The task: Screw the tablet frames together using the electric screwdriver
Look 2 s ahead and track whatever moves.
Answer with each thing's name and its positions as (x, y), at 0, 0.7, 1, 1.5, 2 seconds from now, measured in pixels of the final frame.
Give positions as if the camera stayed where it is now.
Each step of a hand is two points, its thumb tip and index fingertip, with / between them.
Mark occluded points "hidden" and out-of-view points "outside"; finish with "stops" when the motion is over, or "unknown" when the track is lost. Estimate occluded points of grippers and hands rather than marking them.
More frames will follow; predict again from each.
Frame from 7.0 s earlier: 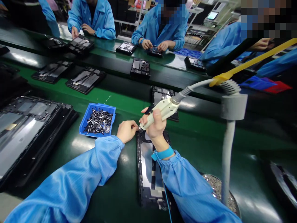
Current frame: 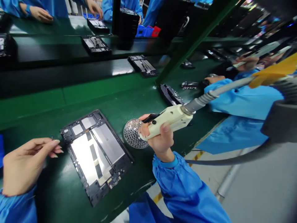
cream electric screwdriver: (168, 121) (162, 131) (124, 133) (34, 108) (36, 115)
small black and silver strip: (62, 143) (64, 133) (71, 130) stops
left hand: (59, 142)/(52, 142) (61, 131)/(64, 134) (66, 130)/(71, 130) (70, 130)/(72, 133) (68, 131)/(73, 132)
right hand: (164, 123)/(142, 120) (176, 124)/(145, 120) (125, 140)/(101, 127) (8, 108)/(30, 115) (12, 118)/(36, 123)

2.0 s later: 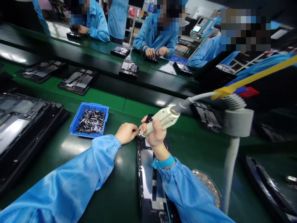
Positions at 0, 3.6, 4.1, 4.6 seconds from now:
cream electric screwdriver: (160, 121) outside outside outside
right hand: (155, 118)/(144, 122) outside/(257, 197) outside/(260, 208) outside/(193, 205)

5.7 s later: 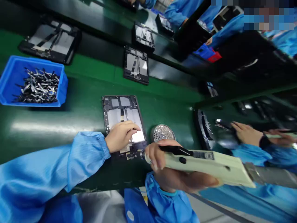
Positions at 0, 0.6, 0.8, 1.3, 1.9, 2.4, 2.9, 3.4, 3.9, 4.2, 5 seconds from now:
cream electric screwdriver: (202, 164) (179, 167) (172, 168) (239, 170) (232, 151) (226, 147) (242, 171) (180, 165) (185, 172) (265, 166) (229, 144)
small black and silver strip: (138, 130) (143, 132) (142, 132) (141, 138) (134, 129) (134, 130) (135, 131) (137, 132) (135, 133) (132, 132) (106, 95)
left hand: (136, 130)/(140, 132) (140, 132)/(143, 134) (140, 132)/(142, 135) (139, 136)/(138, 139) (133, 130)/(130, 129) (133, 131)/(130, 130) (134, 131)/(133, 132) (135, 133)/(135, 133) (133, 135)/(133, 135) (132, 133)/(129, 134) (106, 95)/(105, 90)
right hand: (222, 182)/(161, 145) (209, 191)/(145, 152) (197, 193)/(144, 155) (230, 159)/(197, 144) (239, 155)/(197, 133) (230, 149)/(191, 133) (273, 188)/(194, 145) (221, 196)/(148, 149) (203, 190)/(155, 161) (285, 183)/(215, 147) (235, 146)/(198, 129)

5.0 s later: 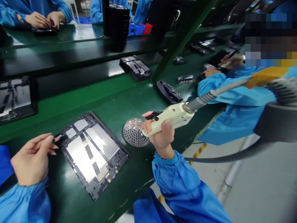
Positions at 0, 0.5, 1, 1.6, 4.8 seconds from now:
cream electric screwdriver: (168, 119) (160, 119) (30, 144) (14, 117) hidden
small black and silver strip: (57, 138) (56, 137) (63, 135) (66, 135) hidden
left hand: (57, 138)/(52, 135) (54, 136)/(52, 138) (60, 133)/(60, 138) (63, 138)/(65, 136) unknown
right hand: (168, 121)/(146, 117) (162, 124)/(142, 119) unknown

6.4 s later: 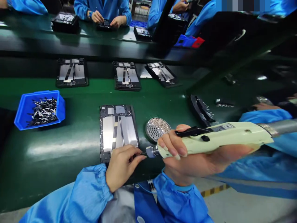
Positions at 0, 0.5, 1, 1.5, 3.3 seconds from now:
cream electric screwdriver: (213, 139) (204, 138) (205, 139) (194, 142) (175, 148)
left hand: (144, 155)/(143, 156) (141, 154)/(142, 156) (139, 154)/(142, 156) (137, 154)/(142, 156) (82, 113)/(81, 115)
right hand: (266, 151)/(181, 131) (258, 152)/(175, 130) (266, 160)/(174, 132) (255, 159)/(165, 134) (183, 156)/(148, 138)

